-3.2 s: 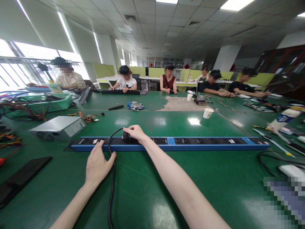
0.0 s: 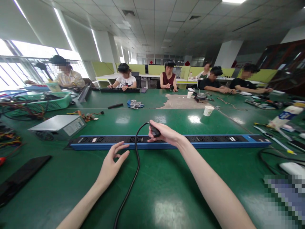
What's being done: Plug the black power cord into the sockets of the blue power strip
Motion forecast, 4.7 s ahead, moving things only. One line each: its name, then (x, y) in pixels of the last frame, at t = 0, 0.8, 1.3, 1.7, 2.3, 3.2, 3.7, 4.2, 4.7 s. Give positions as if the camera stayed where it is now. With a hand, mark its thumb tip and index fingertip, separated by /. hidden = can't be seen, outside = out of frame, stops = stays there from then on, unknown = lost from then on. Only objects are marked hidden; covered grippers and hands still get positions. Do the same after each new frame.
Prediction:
black power cord: (139, 165) (149, 167) (156, 170) (157, 172) (156, 177) (149, 176) (152, 173) (182, 181) (177, 183)
left hand: (128, 152)/(125, 142) (142, 182)/(150, 180) (137, 197)/(152, 193) (147, 190)/(151, 193) (132, 160)/(133, 144) stops
right hand: (149, 123)/(150, 132) (165, 127)/(165, 129) (155, 134)/(155, 134) (153, 129)/(153, 128) (147, 137)/(147, 135) (145, 137)/(146, 133) (151, 125)/(153, 123) (176, 135)/(176, 135) (170, 137)/(171, 135)

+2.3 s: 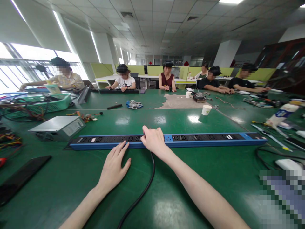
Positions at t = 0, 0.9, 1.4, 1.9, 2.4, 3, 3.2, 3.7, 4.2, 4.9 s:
black power cord: (153, 174) (146, 174) (149, 170) (179, 178) (174, 180) (197, 175) (204, 179) (201, 181) (203, 177) (223, 177)
left hand: (130, 158)/(131, 143) (129, 159)/(130, 143) (129, 158)/(131, 143) (130, 158)/(131, 143) (130, 158)/(131, 143) (131, 158)/(132, 143) (139, 157)/(141, 142) (163, 152)/(168, 139) stops
right hand: (144, 136)/(145, 134) (142, 136)/(143, 133) (148, 123)/(150, 122) (173, 134)/(173, 134) (168, 135)/(168, 134) (193, 122)/(192, 122) (197, 129)/(197, 129) (192, 135)/(192, 134) (198, 128)/(199, 128) (214, 130)/(213, 130)

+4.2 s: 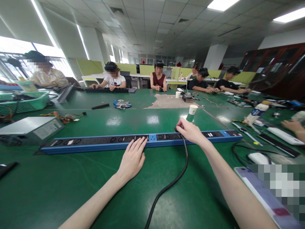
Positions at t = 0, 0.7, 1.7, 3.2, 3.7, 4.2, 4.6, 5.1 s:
black power cord: (181, 174) (200, 173) (199, 173) (223, 151) (184, 159) (181, 158) (184, 157) (185, 156)
right hand: (179, 127)/(180, 127) (194, 129)/(194, 128) (194, 131)/(193, 130) (204, 100)/(206, 104) (189, 127)/(196, 129) (185, 129)/(190, 131) stops

